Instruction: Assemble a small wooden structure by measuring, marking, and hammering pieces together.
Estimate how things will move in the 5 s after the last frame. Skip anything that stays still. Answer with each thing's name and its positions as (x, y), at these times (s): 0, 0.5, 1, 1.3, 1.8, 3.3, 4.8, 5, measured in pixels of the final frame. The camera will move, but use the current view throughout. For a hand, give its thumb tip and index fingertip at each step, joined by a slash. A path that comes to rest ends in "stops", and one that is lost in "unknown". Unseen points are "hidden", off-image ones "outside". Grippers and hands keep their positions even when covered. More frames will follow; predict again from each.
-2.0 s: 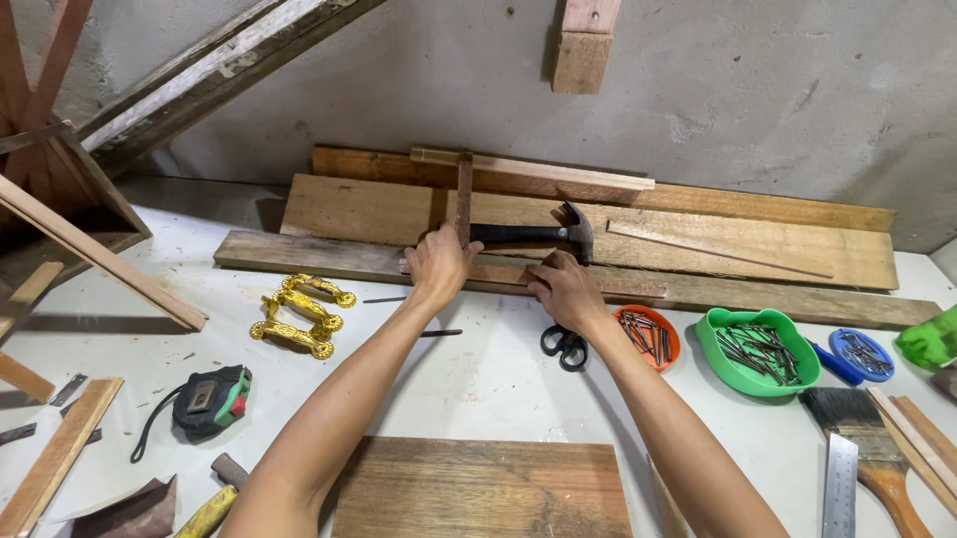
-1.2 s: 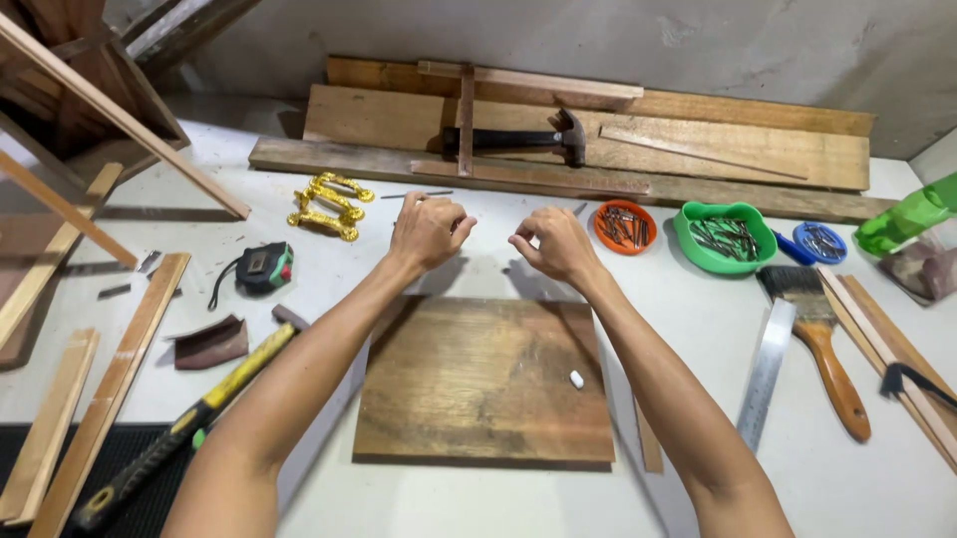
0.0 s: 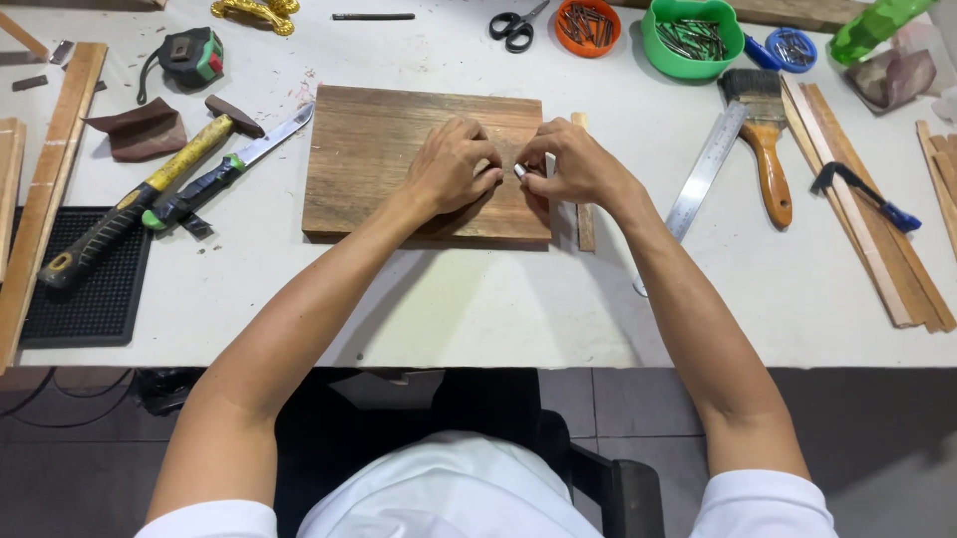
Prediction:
small white chalk piece: (519, 172) (605, 182) (597, 195) (592, 203) stops
long chalk-marked wooden strip: (43, 202) (43, 202) (43, 202) (43, 202) (43, 202) (48, 209) (332, 125) (334, 134)
left hand: (498, 178)/(494, 168) (593, 203)/(601, 177) (531, 232)/(530, 174) (463, 251)/(453, 170) (434, 197)/(418, 175) outside (323, 132)/(325, 123) (381, 133)/(381, 103)
right hand: (527, 179)/(523, 166) (614, 187)/(621, 180) (539, 220)/(542, 168) (476, 254)/(469, 165) (454, 212)/(451, 155) outside (375, 102)/(359, 69) (441, 121)/(440, 94)

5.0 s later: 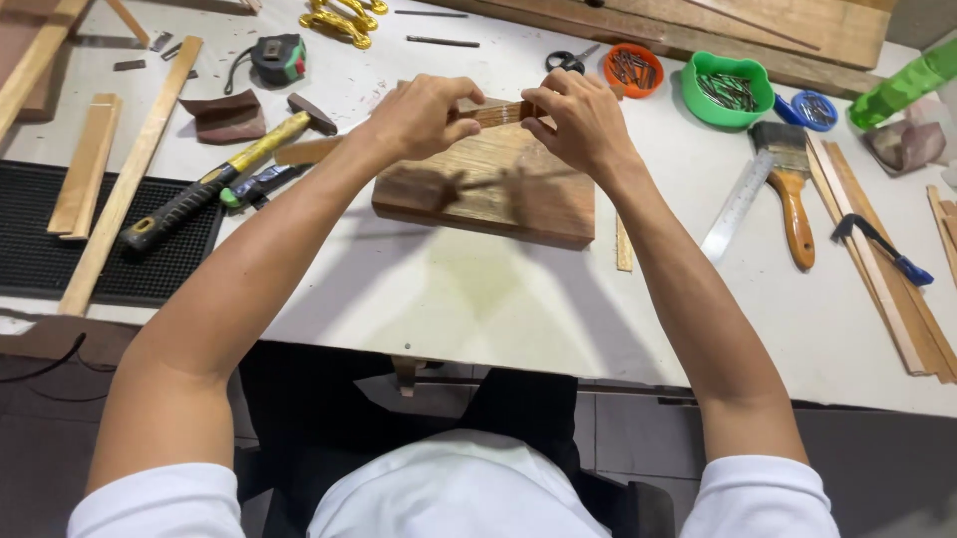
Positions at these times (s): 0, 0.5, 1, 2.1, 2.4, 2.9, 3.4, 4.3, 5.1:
long chalk-marked wooden strip: (426, 129) (455, 94) (463, 96) (450, 105) stops
short wooden strip: (82, 164) (82, 164) (82, 164) (82, 164) (82, 164) (82, 164) (82, 164) (68, 182) (151, 132)
left hand: (476, 128)/(478, 102) (484, 112)/(484, 99) (479, 107)/(484, 97) (464, 128)/(451, 121) (381, 128)/(373, 121) (211, 159)/(196, 151) (79, 148)/(58, 135) (59, 135)/(54, 140) (125, 52)/(152, 100)
right hand: (526, 124)/(529, 100) (541, 130)/(542, 112) (550, 114)/(546, 107) (498, 125)/(503, 98) (419, 128)/(409, 84) (252, 150)/(219, 116) (123, 136)/(86, 104) (99, 109)/(40, 109) (191, 65)/(120, 21)

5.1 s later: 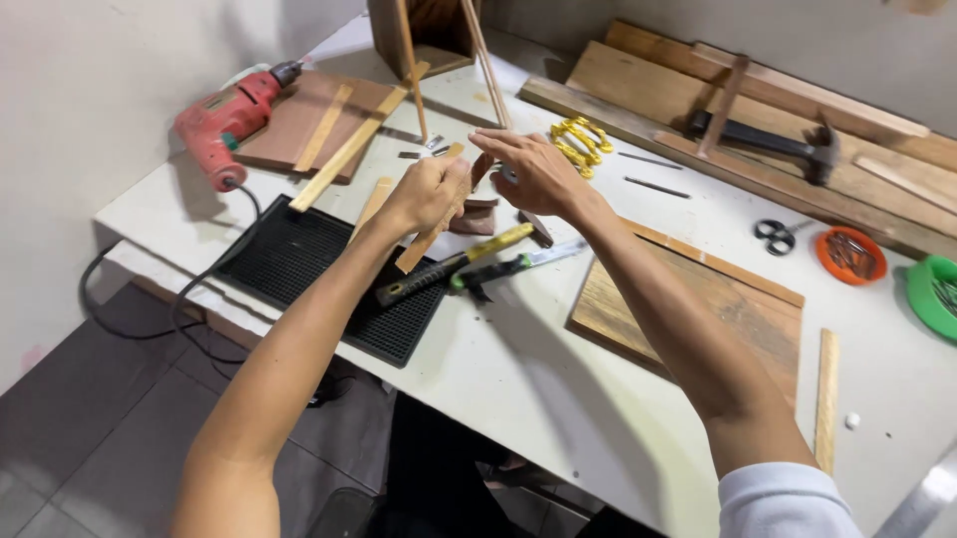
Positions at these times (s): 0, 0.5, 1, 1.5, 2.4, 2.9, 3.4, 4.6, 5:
short wooden strip: (444, 214) (639, 249) (770, 328) (731, 316) (690, 319) (704, 331) stops
left hand: (467, 161)/(462, 195) (692, 244)/(671, 238) (829, 338)/(793, 337) (797, 307)/(777, 322) (731, 308)/(724, 285) (746, 319)/(719, 310) (734, 280)/(728, 268) (738, 280)/(734, 268) (736, 277)/(737, 268)
right hand: (497, 176)/(469, 137) (711, 238)/(721, 185) (882, 323)/(889, 295) (838, 326)/(846, 284) (756, 302)/(758, 269) (737, 302)/(746, 283) (734, 304)/(750, 284) stops

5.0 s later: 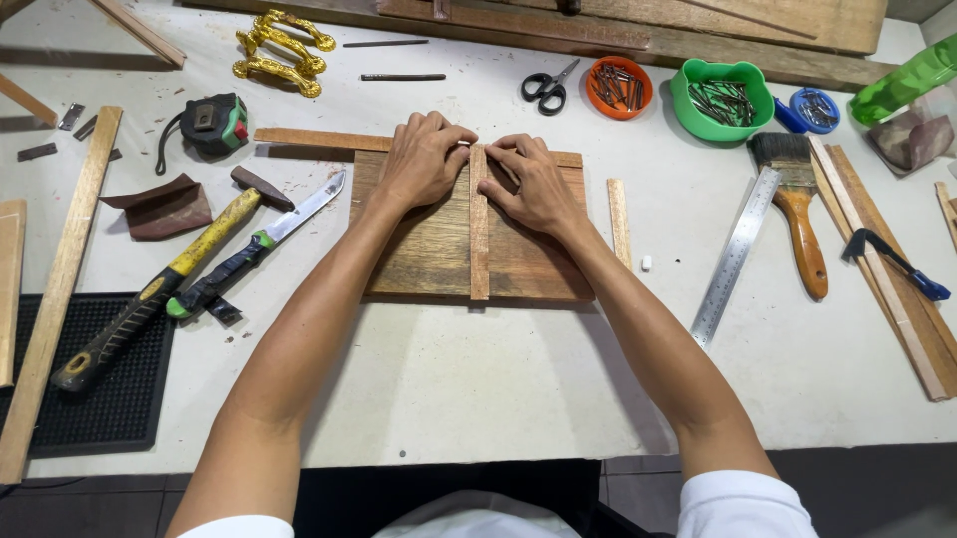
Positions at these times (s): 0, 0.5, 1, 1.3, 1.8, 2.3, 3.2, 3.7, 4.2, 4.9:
short wooden strip: (478, 223) (480, 222) (477, 220) (477, 221) (456, 192) stops
left hand: (471, 154)/(472, 143) (473, 159)/(466, 146) (471, 186)/(461, 152) (471, 178)/(458, 169) (565, 232)/(579, 204) (718, 254)/(720, 233) (778, 142)/(774, 132) (792, 99)/(786, 105) (790, 108)/(801, 96) (839, 83)/(830, 82)
right hand: (476, 187)/(489, 148) (476, 187)/(489, 149) (474, 187)/(485, 162) (474, 189)/(485, 168) (639, 232)/(654, 193) (812, 258)/(842, 220) (840, 158)/(853, 139) (819, 111)/(823, 109) (810, 112)/(804, 123) (830, 93)/(834, 92)

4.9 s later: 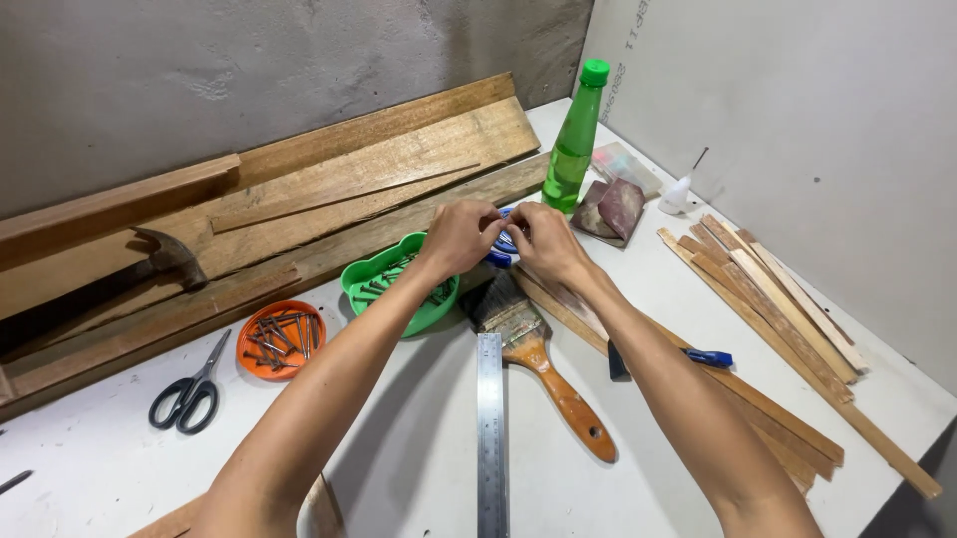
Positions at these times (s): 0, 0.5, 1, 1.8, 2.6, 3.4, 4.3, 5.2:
small metal nail: (505, 220) (466, 305) (191, 523) outside outside outside outside outside
left hand: (504, 222)/(500, 221) (453, 310)/(449, 303) outside outside outside outside outside outside
right hand: (510, 227)/(514, 223) (477, 314)/(491, 305) outside outside outside outside outside outside

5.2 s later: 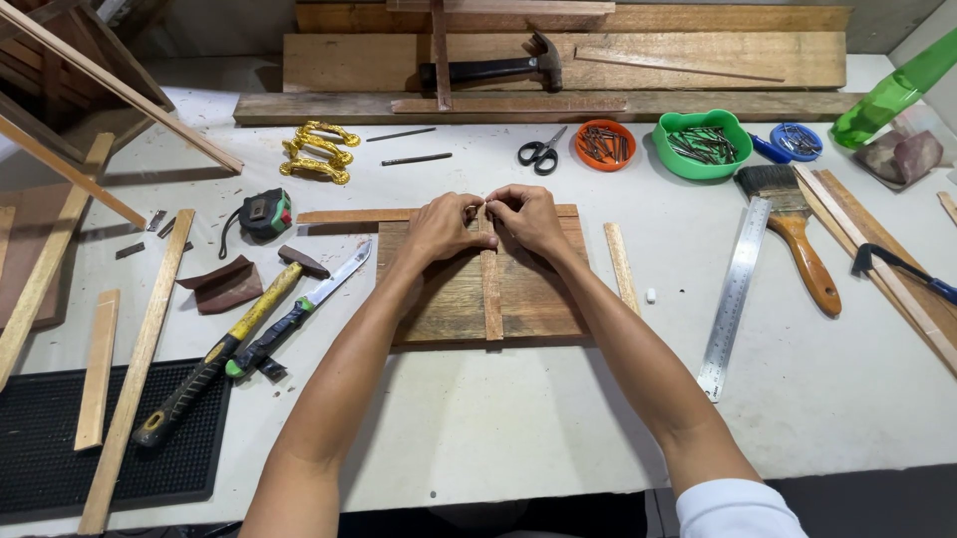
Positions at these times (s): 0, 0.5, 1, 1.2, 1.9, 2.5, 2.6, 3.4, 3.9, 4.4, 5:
short wooden strip: (490, 273) (490, 276) (489, 274) (488, 273) (471, 271) stops
yellow and black handled hammer: (224, 351) (224, 351) (224, 351) (224, 351) (224, 351) (224, 351) (224, 351) (202, 358) (208, 333) (319, 259) (398, 207)
left hand: (494, 249)/(482, 207) (494, 251)/(479, 210) (488, 249)/(477, 221) (489, 247)/(477, 213) (484, 202)/(475, 212) (450, 201)/(447, 188) (434, 216)/(432, 206) (200, 345)/(190, 328) (227, 335)/(218, 318) (367, 247)/(353, 232) (436, 210)/(419, 213)
right hand: (491, 203)/(487, 201) (487, 207)/(486, 203) (483, 208)/(483, 206) (482, 206)/(483, 205) (486, 207)/(481, 204) (487, 199)/(477, 192) (472, 200)/(462, 191) (259, 313)/(235, 309) (260, 299)/(245, 292) (386, 234)/(367, 220) (463, 229)/(475, 192)

